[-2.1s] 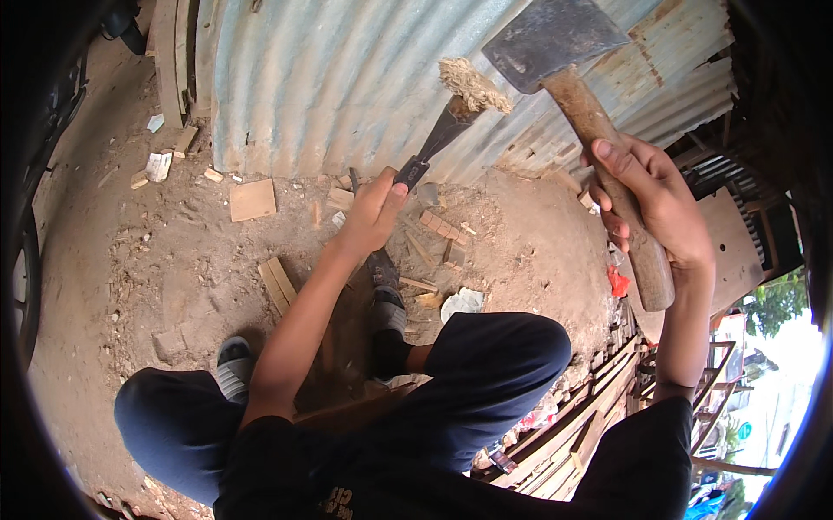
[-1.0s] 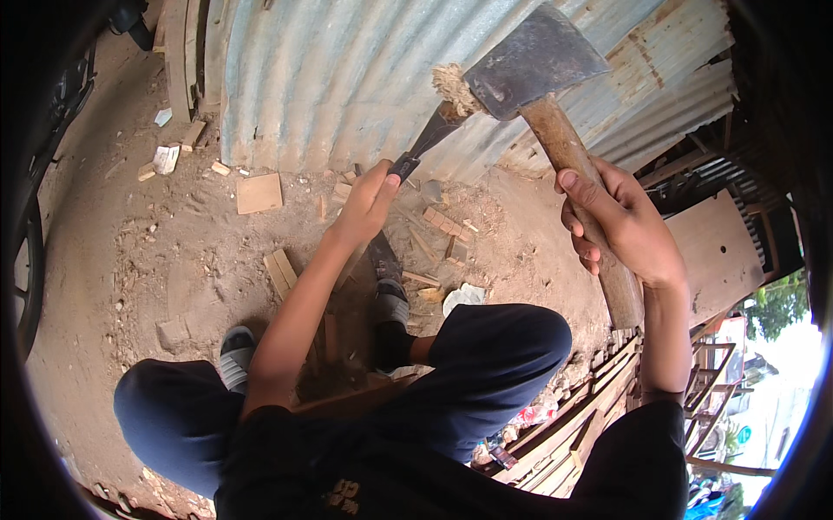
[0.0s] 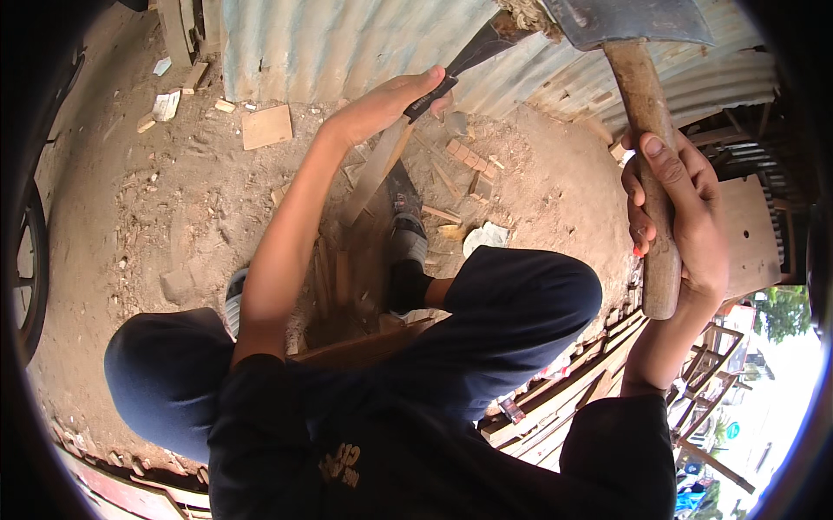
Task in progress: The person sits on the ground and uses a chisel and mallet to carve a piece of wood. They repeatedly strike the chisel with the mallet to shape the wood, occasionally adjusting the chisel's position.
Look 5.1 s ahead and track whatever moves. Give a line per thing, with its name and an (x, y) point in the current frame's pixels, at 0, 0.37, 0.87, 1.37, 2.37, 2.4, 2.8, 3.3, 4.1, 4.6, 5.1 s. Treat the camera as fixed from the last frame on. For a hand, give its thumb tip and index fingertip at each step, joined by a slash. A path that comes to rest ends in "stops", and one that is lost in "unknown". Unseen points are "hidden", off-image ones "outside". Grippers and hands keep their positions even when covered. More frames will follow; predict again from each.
wooden-handled hatchet: (643, 101) (732, 83) (630, 111) (587, 150) (617, 219) (613, 212) (670, 192) (610, 125) (696, 205) (656, 221) (674, 228)
metal chisel with frayed wooden handle: (474, 52) (498, 67) (487, 75) (475, 76) (422, 28) (421, 28) (452, 57) (475, 74) (455, 71) (415, 54) (432, 64)
long partly carved wooden piece: (380, 162) (387, 167) (388, 164) (412, 169) (413, 163) (412, 161) (418, 164) (401, 181) (401, 174) (399, 165) (405, 167)
left hand: (446, 69)/(430, 116) (461, 83)/(444, 127) (459, 91)/(450, 127) (463, 87)/(445, 123) (438, 78)/(422, 95) (439, 79)/(422, 96) (462, 93)/(433, 106) (472, 109)/(446, 101) (456, 100)/(430, 103) (425, 82)/(417, 94) (444, 94)/(417, 108)
right hand: (655, 137)/(628, 150) (717, 65)/(682, 76) (637, 128)/(611, 153) (594, 53)/(554, 86) (693, 131)/(652, 132) (698, 136)/(659, 134) (707, 168)/(676, 146) (606, 132)/(605, 132) (701, 144)/(672, 141) (646, 152)/(629, 163) (649, 82)/(642, 117)

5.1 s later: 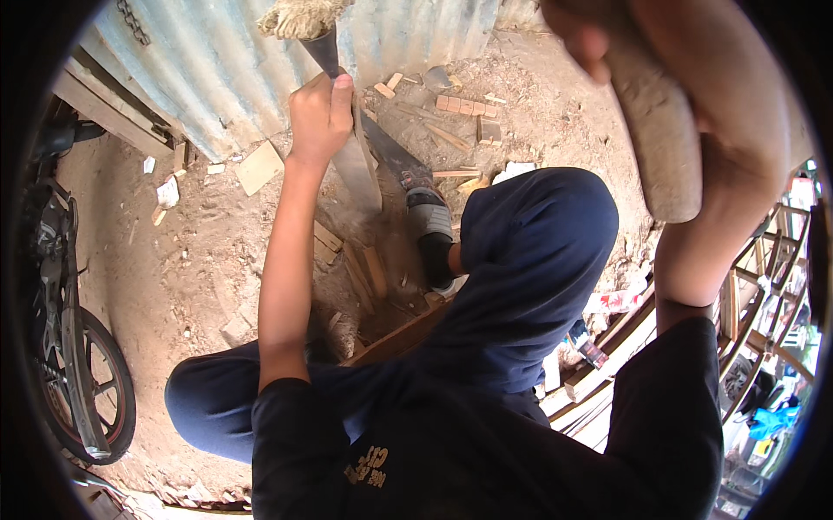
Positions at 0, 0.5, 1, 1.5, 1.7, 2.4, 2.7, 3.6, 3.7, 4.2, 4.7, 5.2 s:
wooden-handled hatchet: (644, 91) (534, 70) (508, 90) (553, 92) (512, 116) (403, 168) (407, 149) (371, 194) (378, 192) (401, 158) outside hidden
metal chisel with frayed wooden handle: (324, 55) (302, 57) (265, 64) (238, 85) (228, 96) (229, 122) (244, 119) (217, 124) (210, 138) (257, 105) (392, 57) (398, 61)
long partly carved wooden piece: (355, 159) (348, 158) (340, 155) (339, 151) (339, 160) (322, 176) (331, 178) (287, 150) (282, 154) (320, 171) (363, 160) (370, 148)
left hand: (350, 74)/(340, 99) (322, 74)/(336, 94) (293, 76)/(320, 108) (247, 97)/(301, 99) (220, 126)/(279, 104) (206, 149)/(271, 127) (234, 151)/(284, 128) (200, 169)/(268, 127) (205, 166)/(271, 127) (257, 112)/(303, 117) (322, 76)/(363, 96) (333, 73)/(362, 97)
right hand: outside (451, 29)/(499, 72) (469, 42)/(456, 72) (516, 69)/(505, 81) (479, 137)/(503, 154) (399, 208)/(413, 213) (390, 190)/(403, 192) (376, 242)/(385, 243) (380, 236)/(389, 240) (410, 199)/(418, 190) outside outside

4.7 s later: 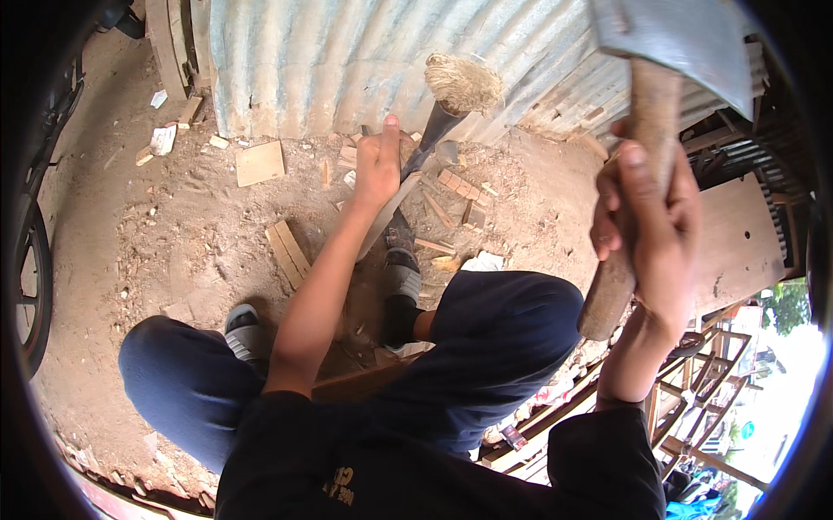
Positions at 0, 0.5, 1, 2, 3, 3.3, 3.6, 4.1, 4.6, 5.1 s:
wooden-handled hatchet: (653, 127) (678, 113) (494, 188) (454, 253) (449, 265) stops
metal chisel with frayed wooden handle: (439, 125) (442, 130) (359, 265) (359, 265) (361, 267) (331, 280) (358, 275) (422, 266) (419, 262) (432, 233)
long partly carved wooden piece: (385, 211) (396, 203) (381, 193) (357, 182) (347, 179) (351, 175) (354, 180) (354, 196) (357, 191) (361, 190)
left hand: (389, 117)/(408, 152) (399, 120)/(407, 153) (373, 112)/(401, 149) (328, 108)/(340, 124) (271, 118)/(331, 137) (285, 107)/(338, 132) (310, 106)/(345, 135) (320, 112)/(342, 132) (336, 118)/(349, 137) (309, 120)/(362, 146)
right hand: (623, 159)/(601, 144) (640, 136)/(620, 121) (502, 203)/(494, 209) (435, 266)/(435, 270) (323, 291)/(314, 279) (327, 303)/(313, 291) (342, 304)/(331, 294) (375, 286)/(373, 276) (392, 296)/(393, 292) (410, 293)/(407, 293)

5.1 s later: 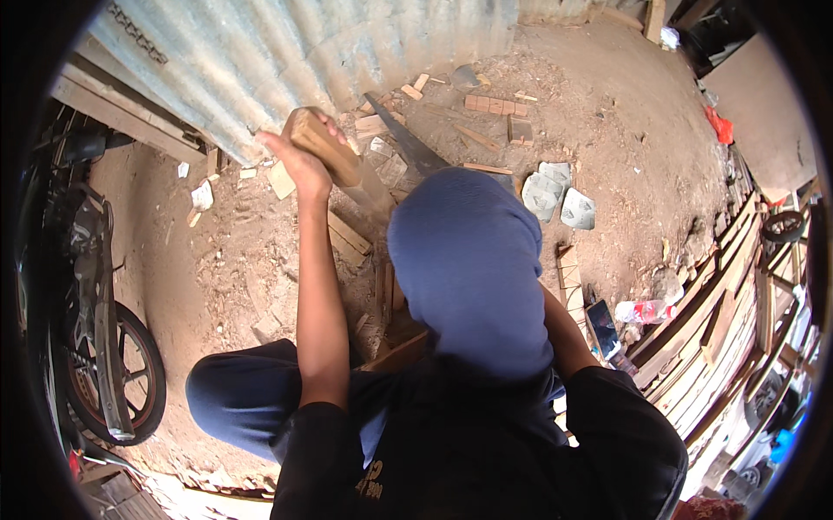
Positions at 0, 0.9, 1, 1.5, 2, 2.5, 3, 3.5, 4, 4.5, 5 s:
metal chisel with frayed wooden handle: (446, 145) (383, 32) (386, 33) (404, 63) (400, 40) (400, 42) (390, 46) (390, 47) (392, 48) (389, 48) (382, 62)
long partly carved wooden piece: (341, 161) (374, 163) (373, 162) (385, 163) (386, 166) (389, 165) (390, 167) (394, 168) (393, 169) (391, 170) (394, 189)
left hand: (255, 136)/(325, 124) (314, 104)/(379, 110) (310, 105)/(378, 109) (330, 102)/(393, 107) (327, 97)/(389, 92) (329, 95)/(403, 100) (331, 96)/(409, 103) (335, 96)/(406, 104) (339, 94)/(410, 103) (339, 95)/(409, 101) (409, 119)/(410, 93)
right hand: (473, 232)/(474, 233) outside outside outside outside outside outside outside outside outside outside

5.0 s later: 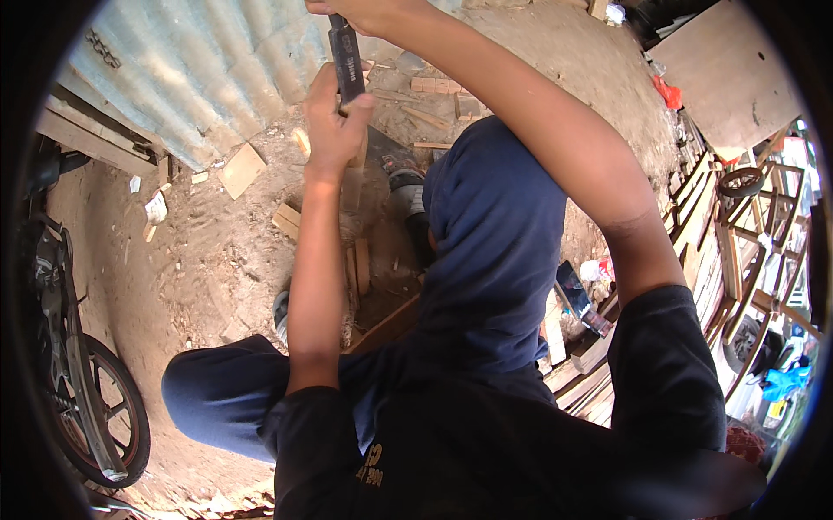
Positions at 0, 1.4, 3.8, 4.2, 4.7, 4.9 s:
metal chisel with frayed wooden handle: (341, 34) (332, 42) (328, 80) (317, 71) (304, 61) (281, 61)
long partly carved wooden piece: (354, 159) (344, 147) (345, 154) (342, 151) (341, 148) (331, 144)
left hand: (367, 86)/(364, 67) (298, 83)/(346, 71) (272, 90)/(343, 74) (298, 79)/(337, 65) (307, 73)/(327, 78) (289, 74)/(310, 79)
right hand: outside outside outside outside outside (417, 47)/(415, 39)

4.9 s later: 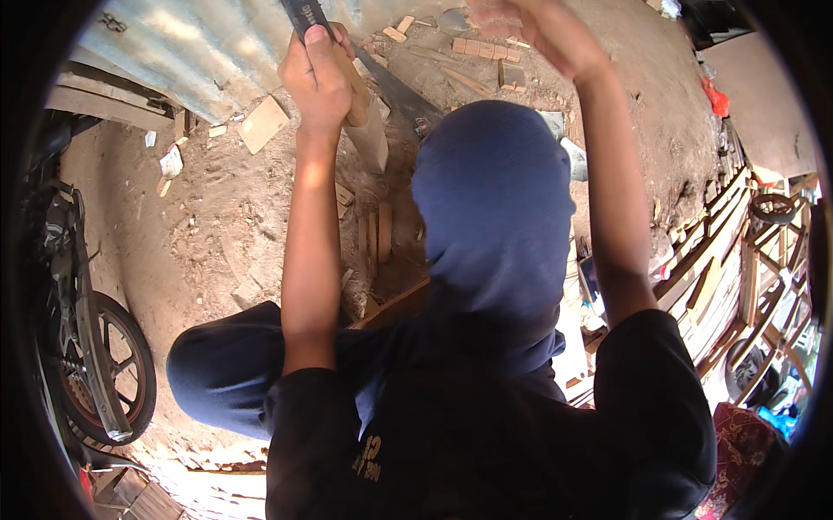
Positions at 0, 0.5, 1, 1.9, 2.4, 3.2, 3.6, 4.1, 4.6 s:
metal chisel with frayed wooden handle: (302, 13) outside outside outside outside outside outside outside outside
long partly carved wooden piece: (359, 109) (355, 91) (356, 92) (346, 113) (344, 123) (337, 100) (345, 100) stops
left hand: (311, 27)/(338, 34) (305, 33)/(328, 41) (315, 38)/(339, 45) (327, 32)/(350, 45) (325, 34)/(349, 47) (298, 12)/(347, 6) (300, 6)/(338, 9) (301, 8)/(339, 12) (317, 14)/(347, 20)
right hand: (469, 7)/outside (470, 198)/(486, 205) (470, 170)/(483, 177) unknown

